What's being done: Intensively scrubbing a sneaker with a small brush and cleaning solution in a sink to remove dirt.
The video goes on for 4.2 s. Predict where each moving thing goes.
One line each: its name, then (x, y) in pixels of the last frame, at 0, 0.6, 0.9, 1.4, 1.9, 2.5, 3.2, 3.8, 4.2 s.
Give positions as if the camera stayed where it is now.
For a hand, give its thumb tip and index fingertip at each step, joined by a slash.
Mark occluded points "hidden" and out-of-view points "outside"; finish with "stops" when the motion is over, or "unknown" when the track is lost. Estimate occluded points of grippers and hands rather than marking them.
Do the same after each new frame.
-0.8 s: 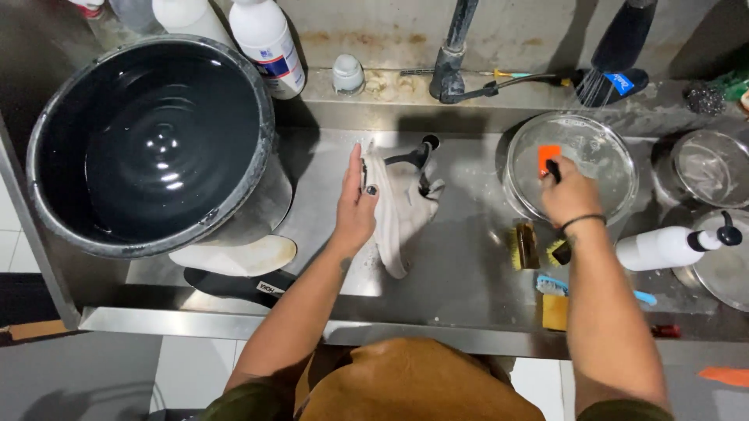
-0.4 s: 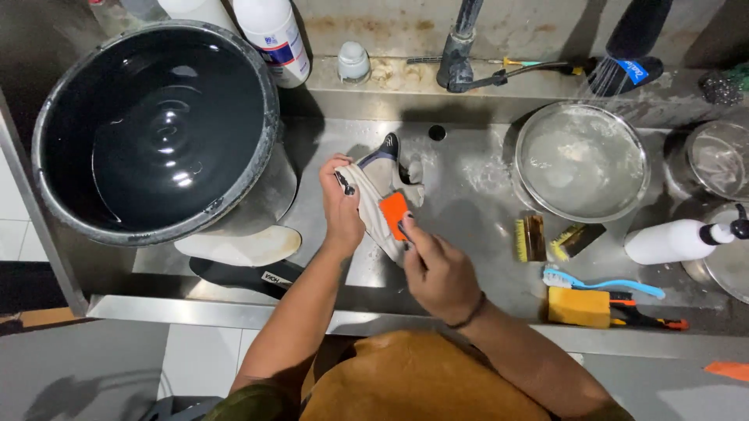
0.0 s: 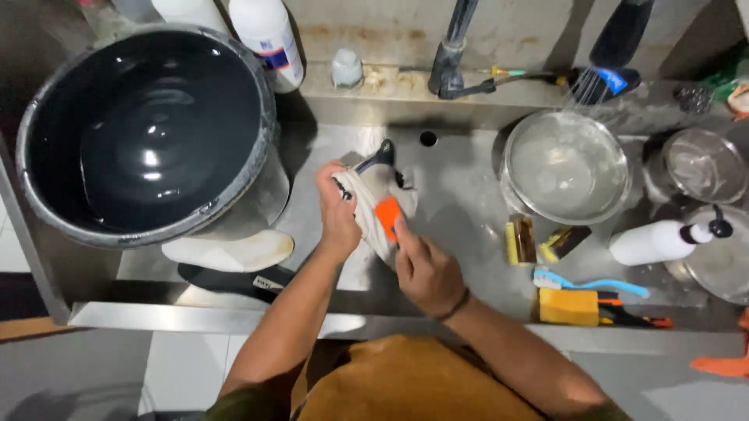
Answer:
white and navy sneaker: (374, 196) (377, 185) (387, 186) (390, 175) (399, 184) (400, 204) (439, 211) (452, 222) (441, 211)
orange scrub brush: (392, 223) (395, 219) (403, 218) (402, 193) (408, 222) (558, 176) (465, 181) (463, 204) (459, 193)
left hand: (347, 188)/(340, 171) (349, 175)/(343, 163) (355, 175)/(349, 162) (365, 174)/(358, 160) (369, 171)/(364, 155) (367, 185)/(392, 155) (443, 237)/(436, 167) (457, 240)/(452, 188) (449, 238)/(443, 171)
right hand: (405, 247)/(396, 220) (408, 240)/(400, 210) (409, 232)/(401, 204) (411, 224)/(407, 196) (418, 241)/(412, 216) (578, 190)/(562, 179) (475, 150)/(488, 174) (449, 162)/(467, 181) (468, 144)/(488, 165)

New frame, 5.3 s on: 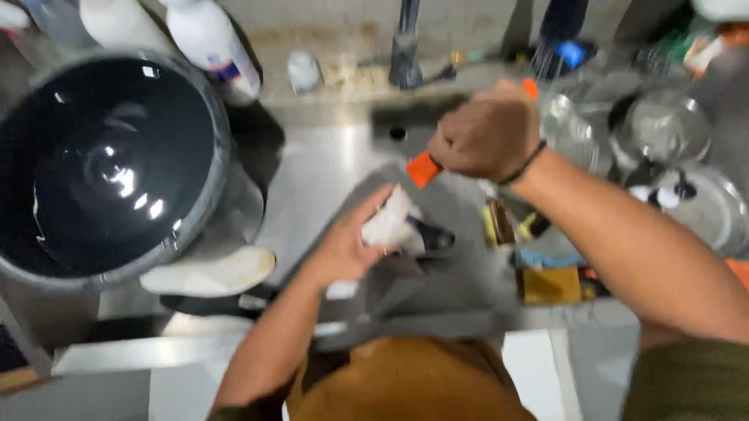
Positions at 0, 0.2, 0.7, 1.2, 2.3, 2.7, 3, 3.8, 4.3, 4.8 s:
white and navy sneaker: (404, 228) (420, 226) (413, 225) (405, 224) (388, 217) (394, 225) (389, 223) (398, 212) (413, 204) (405, 195)
orange scrub brush: (431, 164) (402, 206) (388, 226) (421, 162) (411, 171) (407, 174) (406, 171) (489, 134) (434, 152) (441, 135)
left hand: (394, 239)/(393, 181) (404, 241)/(392, 184) (414, 238)/(397, 180) (398, 245)/(388, 187) (379, 242)/(370, 187) (377, 241)/(373, 193) (375, 242)/(370, 195) (357, 190)/(371, 172) (363, 178)/(389, 164) (365, 180)/(383, 175)
right hand: (438, 134)/(464, 149) (420, 179)/(439, 181) (457, 103)/(470, 119) (430, 139)/(446, 158) (434, 141)/(456, 164) (429, 147)/(446, 171) (429, 145)/(447, 172) (516, 125)/(517, 140) (452, 128)/(473, 148) (460, 119)/(474, 142)

